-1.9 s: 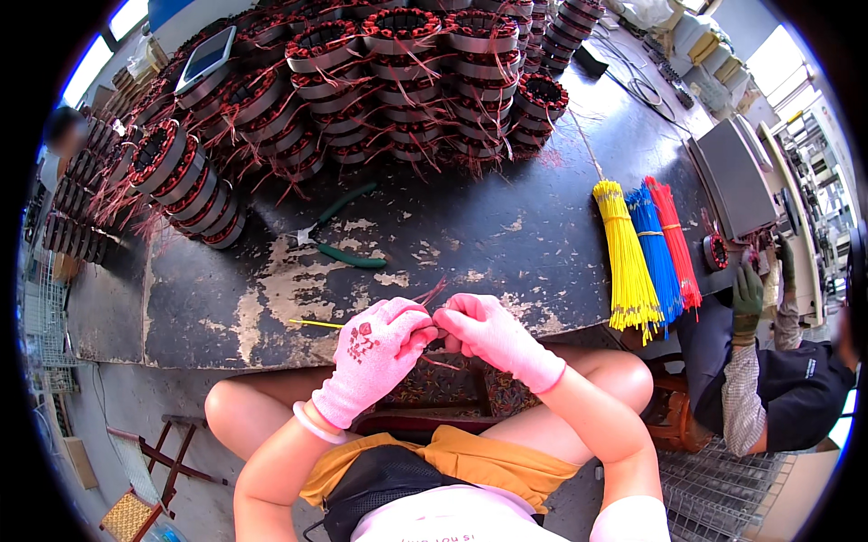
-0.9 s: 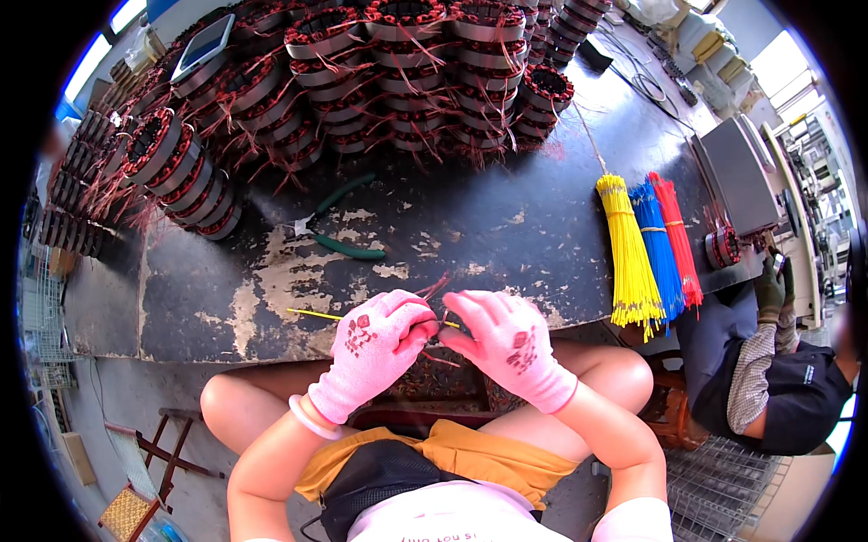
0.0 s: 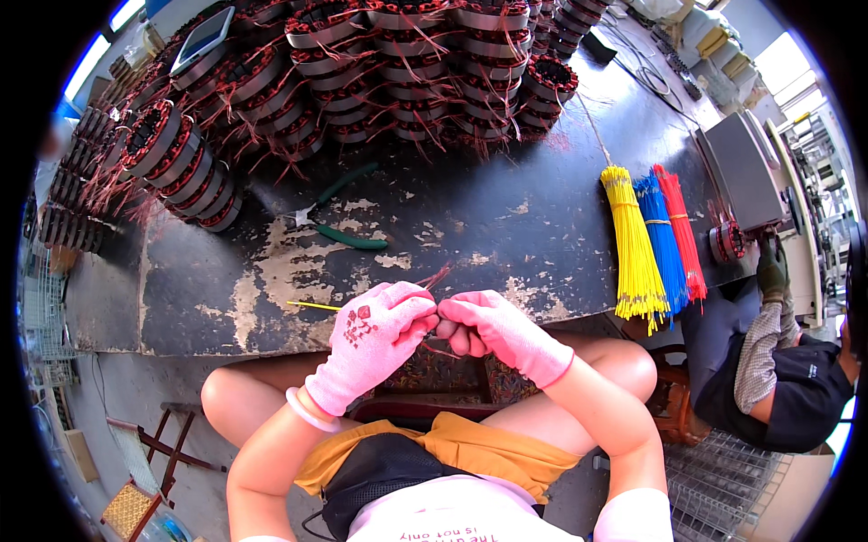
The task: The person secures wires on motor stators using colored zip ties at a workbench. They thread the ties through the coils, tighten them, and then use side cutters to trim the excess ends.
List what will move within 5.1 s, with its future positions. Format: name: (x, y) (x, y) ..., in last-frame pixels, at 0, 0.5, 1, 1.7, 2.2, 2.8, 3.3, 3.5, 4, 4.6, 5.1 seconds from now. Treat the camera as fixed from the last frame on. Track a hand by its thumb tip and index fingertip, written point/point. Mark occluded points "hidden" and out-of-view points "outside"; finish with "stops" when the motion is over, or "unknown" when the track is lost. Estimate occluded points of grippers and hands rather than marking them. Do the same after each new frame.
yellow wire tie: (330, 308) (330, 308) (328, 309) (399, 322) (404, 314) (402, 328) (402, 328) (402, 328) (402, 328) (324, 308) (325, 317)
blue wire tie: hidden hidden hidden hidden hidden (691, 322) (666, 319) (710, 321) (390, 297) (368, 320) (322, 338)
left hand: (423, 322)/(426, 311) (423, 323)/(429, 314) (423, 325)/(430, 316) (393, 309)/(394, 291) (384, 300)/(383, 273) (369, 287)/(378, 245) (409, 323)/(421, 274) (391, 328)/(400, 281) (373, 311)/(390, 288) (414, 313)/(417, 295) (426, 322)/(422, 308)
right hand: (440, 305)/(440, 331) (439, 322)/(438, 331) (446, 312)/(440, 332) (451, 331)/(428, 312) (568, 284)/(585, 273) (700, 331)/(689, 347) (669, 336)/(662, 349) (701, 350)/(695, 361) (445, 297)/(447, 283) (444, 321)/(445, 310) (445, 307)/(441, 297)

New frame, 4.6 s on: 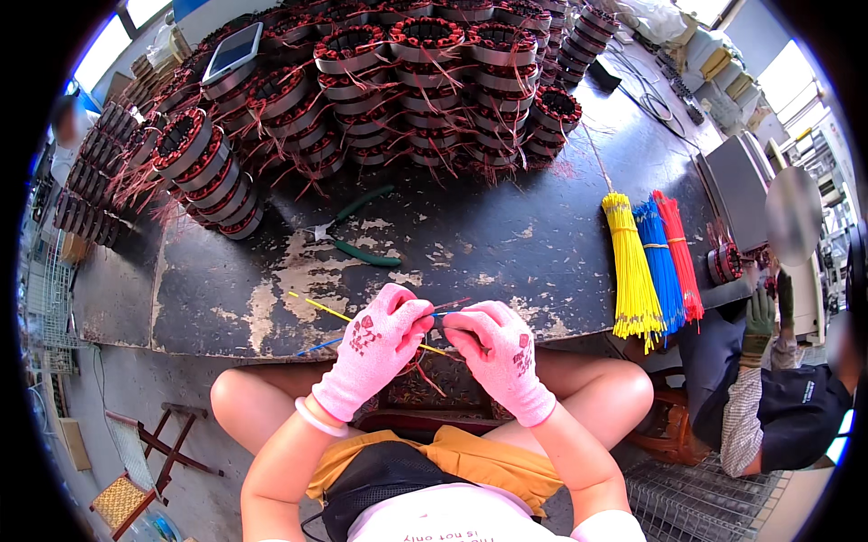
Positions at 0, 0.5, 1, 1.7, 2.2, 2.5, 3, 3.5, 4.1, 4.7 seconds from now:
motor stator with red coils: (397, 350) (394, 342) (389, 336) stops
blue wire tie: (380, 329) (336, 343) (342, 342) (342, 339) stops
left hand: (423, 325)/(427, 309) (434, 334)/(431, 320) (436, 337)/(436, 326) (439, 338)/(440, 327) (436, 338)/(440, 327) (435, 342)/(439, 330) stops
right hand: (451, 333)/(452, 323) (453, 320)/(449, 311) (457, 342)/(457, 299) (459, 337)/(456, 321) (459, 333)/(459, 312) (458, 343)/(458, 340) (459, 331)/(468, 312) (459, 338)/(464, 329) (460, 344)/(454, 314) (460, 346)/(464, 332)

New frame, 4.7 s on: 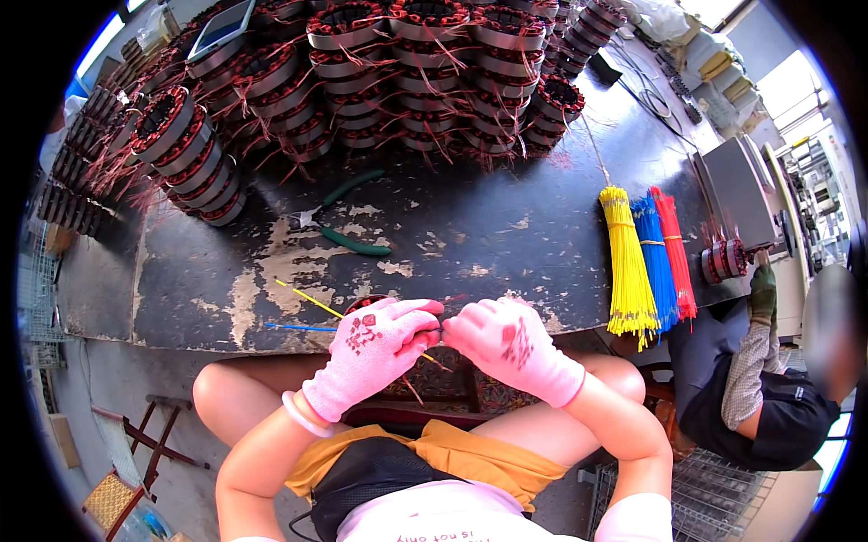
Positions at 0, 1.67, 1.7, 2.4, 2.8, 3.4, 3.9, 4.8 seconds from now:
motor stator with red coils: (374, 325) (382, 336) (380, 336) (389, 344) (389, 337) (390, 336) (392, 341) (388, 351)
yellow wire tie: (332, 312) (385, 335) (383, 336) (399, 345) (326, 311) (326, 307) (330, 309) (340, 297)
blue wire tie: (327, 329) (395, 322) (393, 322) (407, 331) (362, 327) (321, 322) (327, 322) (331, 308)
red wire tie: hidden (680, 316) (684, 314) (340, 315) (358, 318) stops
left hand: (423, 341)/(430, 328) (377, 313)/(395, 293) (378, 313)/(396, 293) (375, 313)/(407, 286) (395, 302)/(405, 273) (394, 306)/(408, 276) (404, 308)/(412, 276) (415, 326)/(419, 311)
right hand: (449, 341)/(454, 326) (683, 322)/(680, 332) (685, 324)/(681, 333) (468, 318)/(463, 312) (430, 308)/(423, 302) (427, 295)/(430, 289) (474, 337)/(477, 335) (453, 332)/(450, 321)

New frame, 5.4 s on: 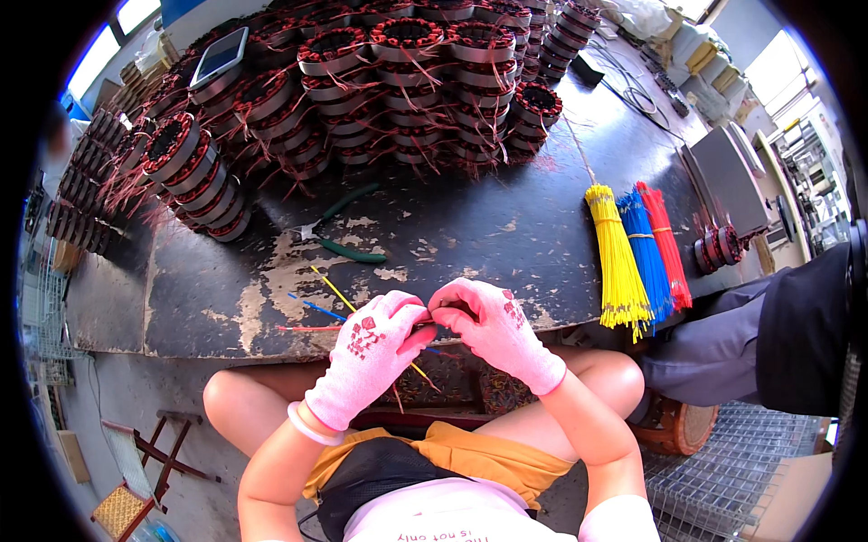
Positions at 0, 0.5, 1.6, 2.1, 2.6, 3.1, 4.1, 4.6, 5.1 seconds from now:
right hand: (439, 314)/(436, 306) (452, 336)/(446, 297) (449, 339)/(444, 321) (450, 334)/(444, 328) (442, 333)/(447, 331) (453, 337)/(451, 329) (439, 332)/(434, 344) (434, 331)/(432, 344) (447, 334)/(435, 310)

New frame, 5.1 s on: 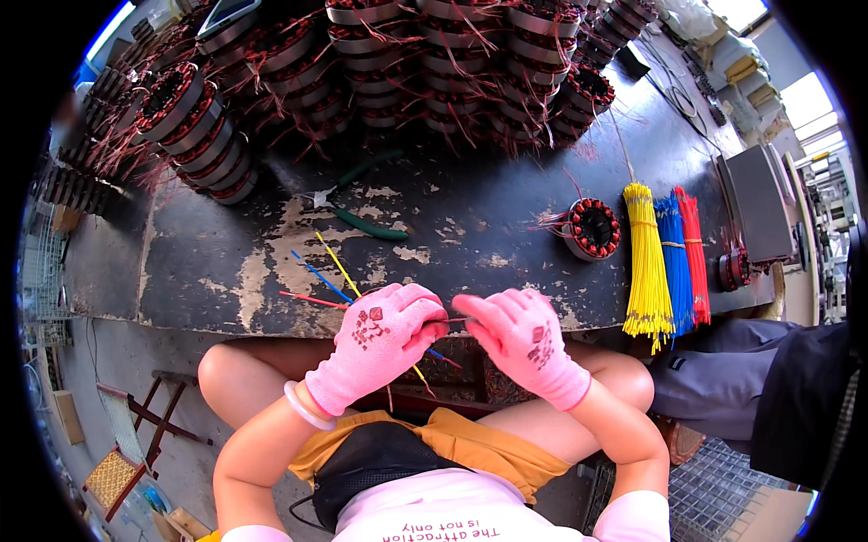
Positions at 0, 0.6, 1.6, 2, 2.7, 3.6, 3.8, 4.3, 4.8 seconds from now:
motor stator with red coils: hidden (386, 330) (338, 318) (346, 278) (349, 274) (353, 278) (346, 278) (349, 279) (336, 273)
green-handled side cutters: (347, 201) (347, 201) (382, 188) (485, 308) (460, 301) (466, 298) (477, 310) (454, 302) (448, 311)
yellow wire tie: (351, 283) (381, 317) (353, 311) (361, 278) (362, 276) (368, 275) (356, 271) (357, 272) (347, 262)
blue wire tie: (345, 297) (399, 330) (363, 306) (369, 274) (371, 270) (372, 265) (362, 259) (363, 261) (344, 249)
red wire tie: (340, 306) (399, 319) (356, 296) (366, 264) (365, 262) (363, 261) (353, 256) (354, 258) (332, 248)
left hand: (435, 329)/(437, 319) (378, 385)/(409, 300) (364, 353)/(348, 275) (356, 320)/(363, 242) (357, 319)/(362, 240) (367, 319)/(352, 240) (370, 318)/(344, 237) (368, 318)/(347, 237) (373, 302)/(320, 236)
right hand: (468, 326)/(459, 300) (442, 321)/(447, 309) (396, 208)/(408, 182) (478, 320)/(461, 318) (452, 305)/(445, 321) (455, 301)/(448, 313) (473, 306)/(456, 326) (447, 304)/(440, 323) (443, 308)/(429, 333)

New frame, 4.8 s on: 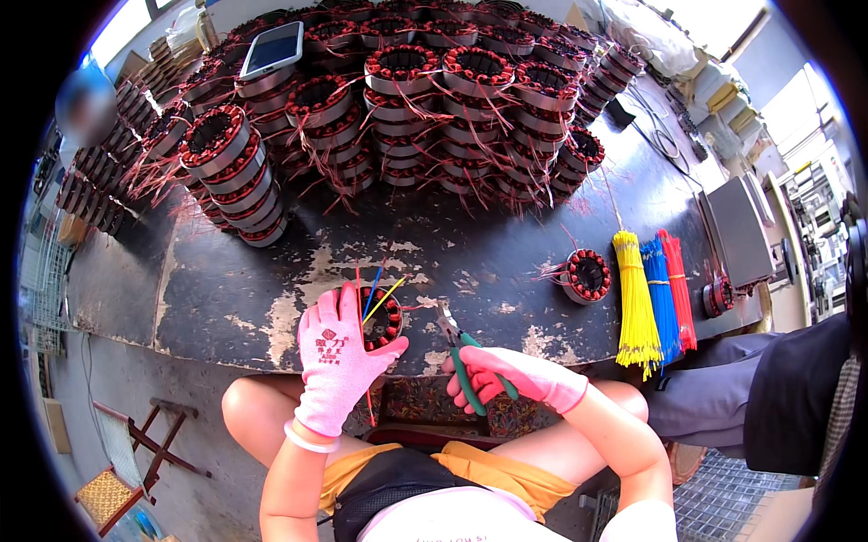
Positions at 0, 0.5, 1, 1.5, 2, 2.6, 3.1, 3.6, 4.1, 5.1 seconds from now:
motor stator with red coils: (376, 318) (374, 319) (134, 337) (129, 325) (163, 330) stops
motor stator with red coils: (586, 275) (586, 275) (586, 275) (586, 275) (586, 275) (586, 275) (586, 275) (470, 333) (449, 337) (472, 343)
green-handled side cutters: (465, 352) (473, 336) (322, 291) (294, 272) stops
yellow wire tie: (373, 309) (374, 312) (166, 315) (133, 303) hidden hidden hidden hidden hidden hidden
blue wire tie: (370, 297) (372, 298) (163, 309) hidden hidden hidden hidden hidden hidden hidden
red wire tie: (359, 295) (362, 299) (154, 310) hidden hidden hidden hidden hidden hidden hidden
left hand: (396, 345)/(349, 284) (399, 344)/(353, 284) (184, 344)/(150, 295) (140, 328)/(123, 296) (166, 308)/(152, 273) (377, 349)/(388, 285) (412, 372)/(414, 319) (482, 405)/(492, 369) (450, 364)/(463, 330) (452, 381)/(474, 351)
right hand: (462, 349)/(446, 372) (462, 334)/(453, 351) (315, 307)/(326, 256) (401, 394)/(380, 348) outside/(381, 536) outside (558, 305)/(579, 274) (445, 367)/(449, 352) (529, 276)/(542, 246) (617, 328)/(635, 330)

